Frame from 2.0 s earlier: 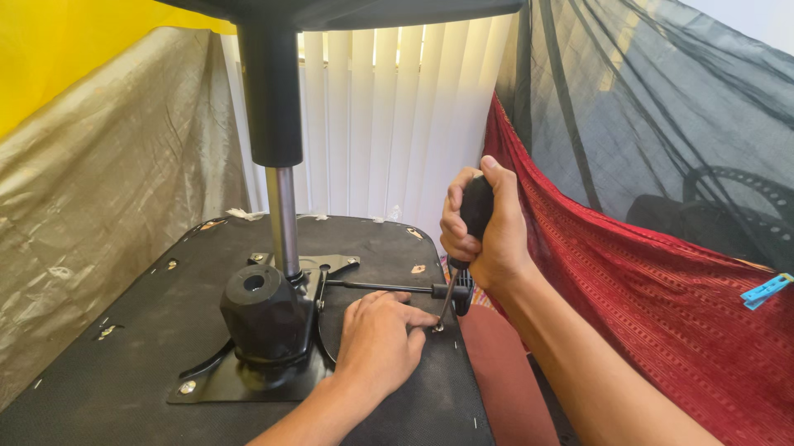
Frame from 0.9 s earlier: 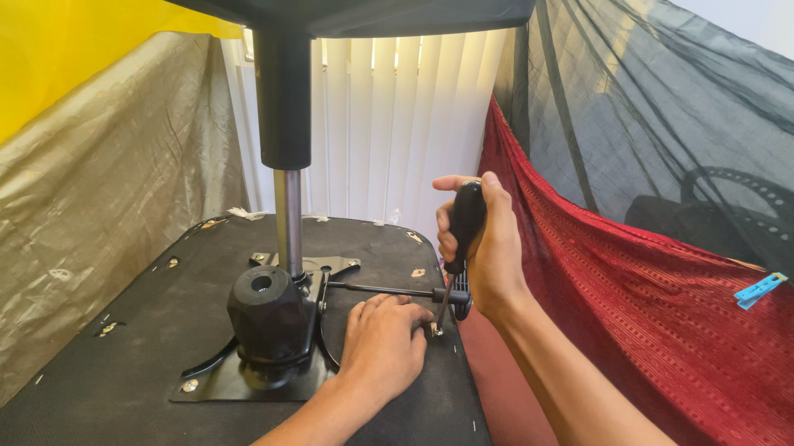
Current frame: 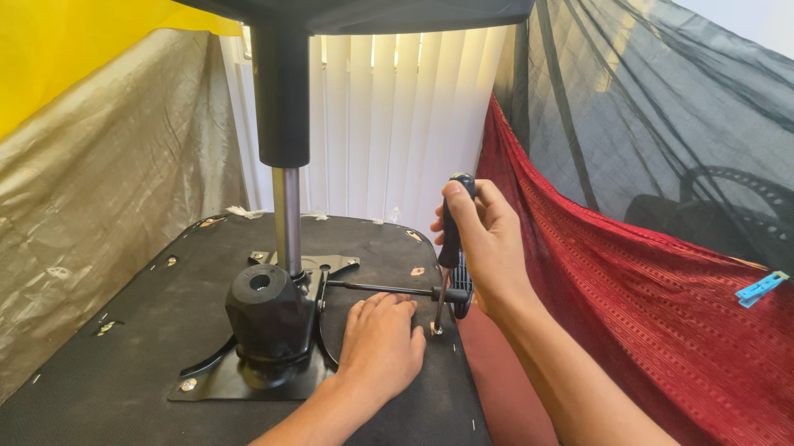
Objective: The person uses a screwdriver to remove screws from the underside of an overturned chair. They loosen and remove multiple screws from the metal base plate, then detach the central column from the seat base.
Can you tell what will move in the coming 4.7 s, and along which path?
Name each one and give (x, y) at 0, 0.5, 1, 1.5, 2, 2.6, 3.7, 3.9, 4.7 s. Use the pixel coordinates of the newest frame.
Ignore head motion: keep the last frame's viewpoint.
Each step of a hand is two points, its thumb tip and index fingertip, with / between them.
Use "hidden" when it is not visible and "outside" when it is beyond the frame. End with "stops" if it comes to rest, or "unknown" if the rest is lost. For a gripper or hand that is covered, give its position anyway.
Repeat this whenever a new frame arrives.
left hand: (418, 332)/(410, 306) (418, 333)/(410, 308) (419, 333)/(410, 306) (420, 331)/(432, 316) stops
right hand: (452, 186)/(448, 197) (454, 187)/(455, 209) (443, 193)/(467, 203) (459, 186)/(453, 195) (416, 205)/(454, 203) (441, 196)/(451, 205) (464, 182)/(451, 204) (492, 174)/(453, 198) (453, 178)/(424, 203)

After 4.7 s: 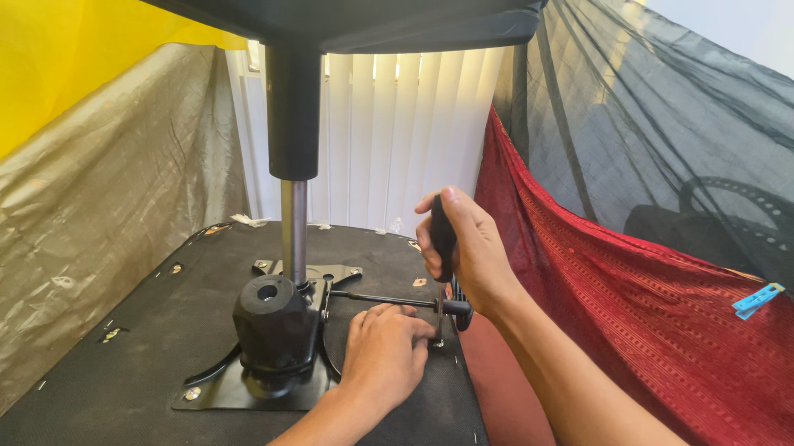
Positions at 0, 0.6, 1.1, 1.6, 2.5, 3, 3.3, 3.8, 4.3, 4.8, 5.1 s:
black-handled screwdriver: (444, 265) (454, 271) (452, 272) (446, 270) (453, 271) (460, 268) (460, 268) (455, 269) (447, 274) stops
right hand: (455, 192)/(427, 217) (477, 204)/(440, 215) (443, 208)/(450, 224) (431, 219)/(459, 225) (428, 215)/(467, 226) (484, 187)/(454, 219) (490, 183)/(456, 223) (491, 185)/(449, 220) (427, 203)/(455, 227) (472, 193)/(432, 217) (441, 205)/(432, 221)

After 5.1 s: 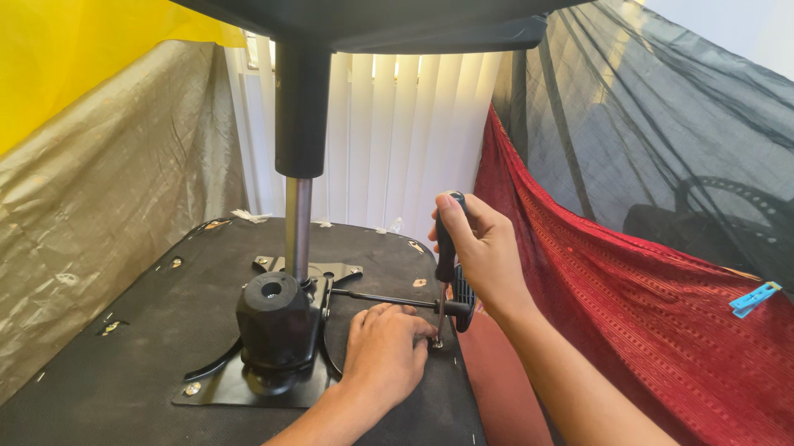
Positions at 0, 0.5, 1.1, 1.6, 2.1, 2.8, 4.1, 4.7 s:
black-handled screwdriver: (445, 268) (452, 268) (454, 272) (456, 267) (454, 272) (462, 273) (455, 272) (448, 272)
left hand: (422, 344)/(433, 332) (440, 340)/(433, 328) (437, 344)/(429, 332) (437, 345)/(435, 331) (437, 348)/(435, 333) (438, 346)/(435, 331) (440, 349)/(435, 343) (451, 363)/(432, 334)
right hand: (444, 200)/(434, 216) (450, 199)/(453, 218) (441, 204)/(451, 231) (471, 175)/(449, 219) (466, 183)/(453, 220) (480, 188)/(458, 223) (453, 188)/(457, 232) (456, 183)/(442, 222)

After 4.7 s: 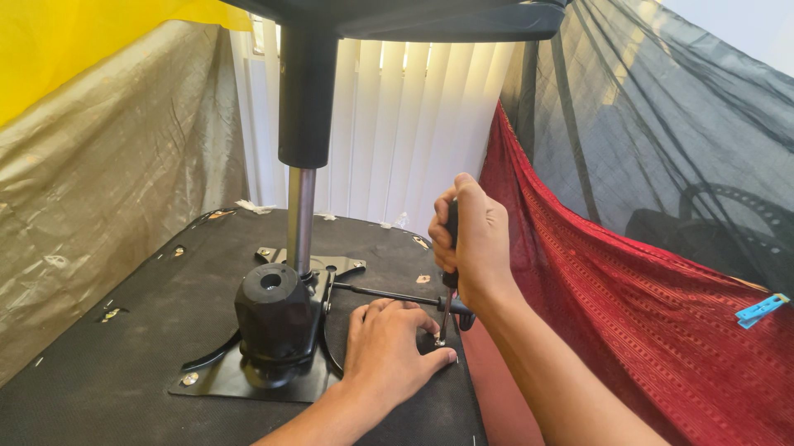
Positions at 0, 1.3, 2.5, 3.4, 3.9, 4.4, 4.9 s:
black-handled screwdriver: (452, 268) (466, 266) (449, 274) (442, 247) (468, 287) (464, 295) (428, 312)
silver screw: (440, 343) (439, 342) (436, 350) (413, 425) stops
left hand: (450, 360)/(431, 330) (449, 357)/(437, 326) (446, 361)/(433, 330) (461, 359)/(449, 335) (363, 304)/(349, 305) (218, 251)/(287, 274) (194, 214)/(275, 250)
right hand: (463, 178)/(448, 217) (492, 177)/(471, 211) (462, 185)/(451, 226) (393, 265)/(427, 272) (410, 289)/(448, 296) (404, 300)/(442, 304) (390, 313)/(429, 325)

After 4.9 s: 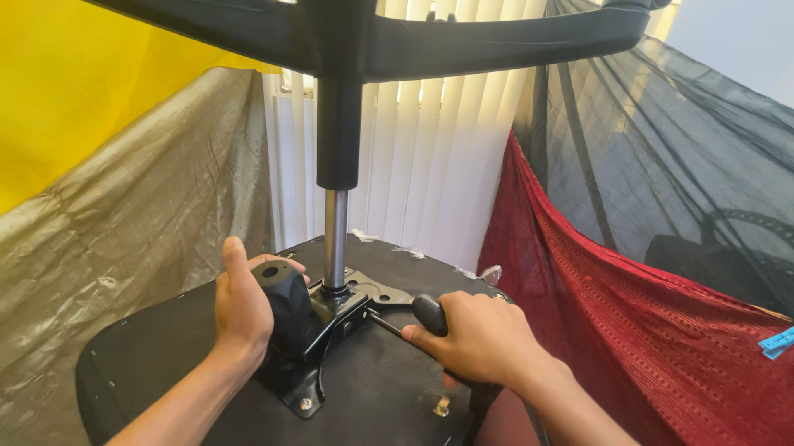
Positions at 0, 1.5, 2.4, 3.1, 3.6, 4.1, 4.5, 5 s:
black-handled screwdriver: (444, 328) (471, 289) (475, 289) (422, 266) (499, 279) (535, 299) (564, 343) (572, 335)
silver screw: hidden hidden (300, 233) (365, 248) (445, 275) (487, 293) (510, 332) (516, 334)
left hand: (226, 239)/(298, 272) (309, 296)/(327, 281) (299, 240)/(301, 242) (365, 249)/(367, 252) (276, 208)/(288, 226) (197, 247)/(276, 256) (204, 213)/(277, 236) (214, 201)/(278, 234)
right hand: (409, 329)/(446, 342) (443, 292)/(465, 311) (441, 290)/(466, 314) (371, 247)/(373, 241) (450, 276)/(450, 270) (489, 288)/(489, 289) (515, 323)/(511, 325) (510, 327)/(512, 329)

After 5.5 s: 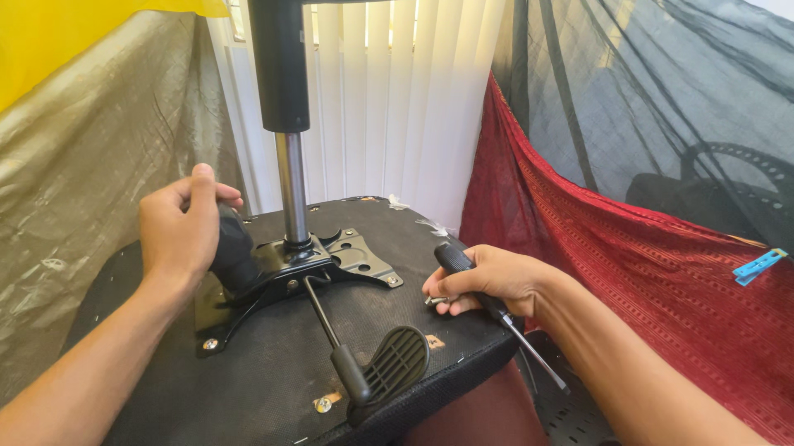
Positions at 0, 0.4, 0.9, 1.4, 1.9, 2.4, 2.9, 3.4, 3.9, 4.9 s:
black-handled screwdriver: (496, 310) (495, 313) (488, 311) (493, 311) (477, 289) (476, 293) (476, 296) (474, 296) (481, 308) (471, 261)
silver screw: (433, 301) (427, 327) (423, 333) (433, 340) (441, 339) (440, 341) (441, 339) stops
silver screw: hidden (442, 327) (442, 296) (441, 268) (441, 244) (440, 250) (436, 255) (433, 255) (422, 272) hidden
left hand: (212, 165)/(237, 197) (407, 276)/(407, 284) (408, 338)/(403, 322) (425, 351)/(413, 335) (439, 348)/(427, 340) (439, 349)/(428, 338) (441, 351)/(421, 342) (440, 352)/(422, 335) (418, 275)/(398, 248) (397, 241)/(408, 260)
right hand: (435, 294)/(426, 293) (437, 319)/(435, 310) (433, 334)/(435, 325) (447, 343)/(442, 332) (453, 224)/(443, 231) (448, 232)/(440, 243) (443, 236)/(437, 248) (438, 238)/(433, 249) (435, 261)/(429, 256) (468, 173)/(457, 197)

